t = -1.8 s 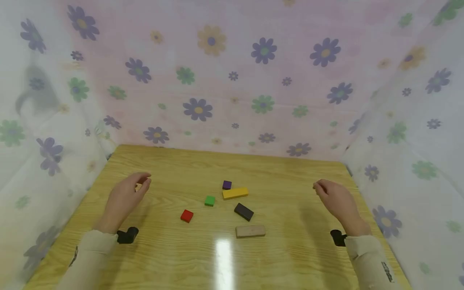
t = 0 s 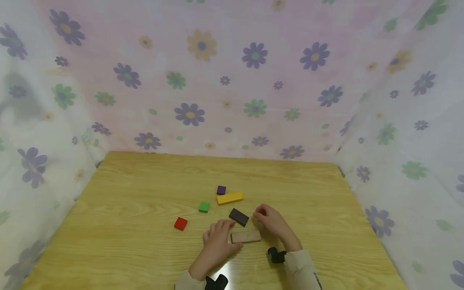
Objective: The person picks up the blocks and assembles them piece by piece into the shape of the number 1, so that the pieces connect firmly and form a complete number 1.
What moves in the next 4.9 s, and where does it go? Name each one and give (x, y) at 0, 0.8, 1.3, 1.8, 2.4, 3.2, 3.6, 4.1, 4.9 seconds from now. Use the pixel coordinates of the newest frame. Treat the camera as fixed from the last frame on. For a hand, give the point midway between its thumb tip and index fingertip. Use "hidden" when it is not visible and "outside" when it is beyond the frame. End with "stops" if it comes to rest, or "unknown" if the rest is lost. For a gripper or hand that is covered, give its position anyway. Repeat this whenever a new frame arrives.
long natural wood block: (246, 237) (246, 236) (242, 238) (239, 240) (237, 237) (230, 235) stops
left hand: (243, 235) (247, 238) (243, 241) (241, 241) (238, 238) (230, 236) stops
right hand: (259, 214) (250, 212) (243, 213) (239, 214) (242, 212) (239, 211) (237, 212) stops

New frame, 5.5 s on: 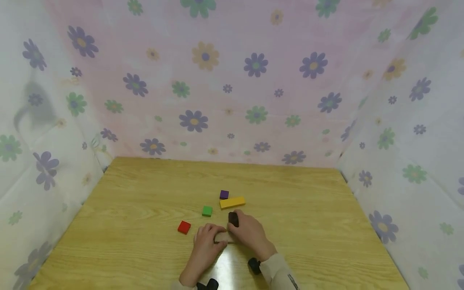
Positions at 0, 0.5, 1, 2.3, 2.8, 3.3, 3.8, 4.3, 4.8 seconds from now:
long natural wood block: (228, 238) (228, 238) (228, 238) (229, 238) (229, 239) (230, 244) stops
black rectangular block: (233, 221) (231, 221) (231, 222) (231, 223) (231, 224) (232, 227) stops
left hand: (231, 238) (231, 238) (231, 238) (231, 240) (231, 241) (232, 245) (233, 248) stops
right hand: (236, 219) (233, 219) (232, 220) (234, 218) (234, 222) (235, 226) (236, 227) (237, 216) (238, 207)

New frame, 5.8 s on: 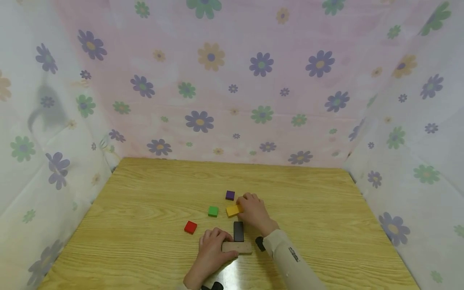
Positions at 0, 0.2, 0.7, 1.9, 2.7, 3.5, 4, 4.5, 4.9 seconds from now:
right hand: (242, 210) (244, 212) (244, 215) (243, 199) (235, 204) (239, 208) stops

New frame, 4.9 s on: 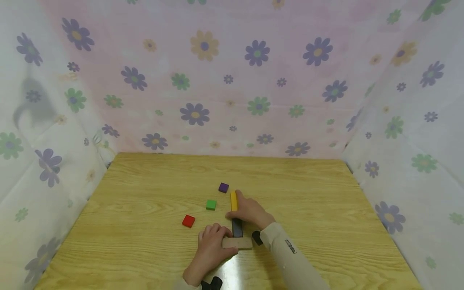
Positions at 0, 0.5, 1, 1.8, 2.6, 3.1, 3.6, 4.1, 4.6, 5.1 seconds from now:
small purple square block: (223, 188) (223, 188) (223, 188) (223, 188) (223, 188) (223, 188) (223, 188) (224, 184) (227, 181) (234, 181)
right hand: (236, 203) (236, 202) (237, 201) (238, 200) (241, 192) (234, 187) (227, 184) (226, 187) (230, 185) (237, 184)

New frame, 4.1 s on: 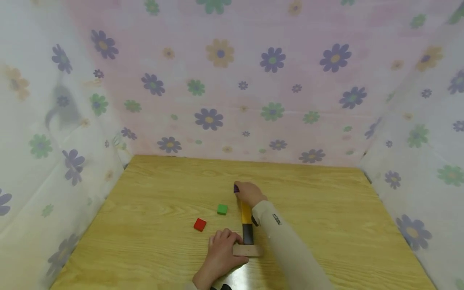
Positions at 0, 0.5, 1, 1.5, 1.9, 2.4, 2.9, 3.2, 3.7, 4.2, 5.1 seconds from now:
small purple square block: (236, 188) (239, 186) (246, 187) (245, 188) stops
right hand: (238, 192) (242, 190) (249, 189) (249, 191) (249, 189) (249, 193) (248, 193) (249, 193) (251, 194) (249, 190) (247, 193)

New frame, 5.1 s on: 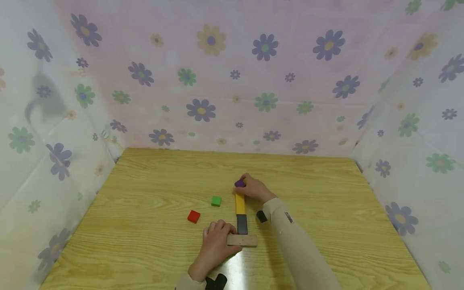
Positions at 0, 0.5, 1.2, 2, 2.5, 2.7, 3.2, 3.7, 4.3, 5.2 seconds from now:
left hand: (243, 243) (244, 243) (244, 243) (244, 242) (244, 243) (244, 242) (243, 242) (243, 242) (244, 240) (216, 201)

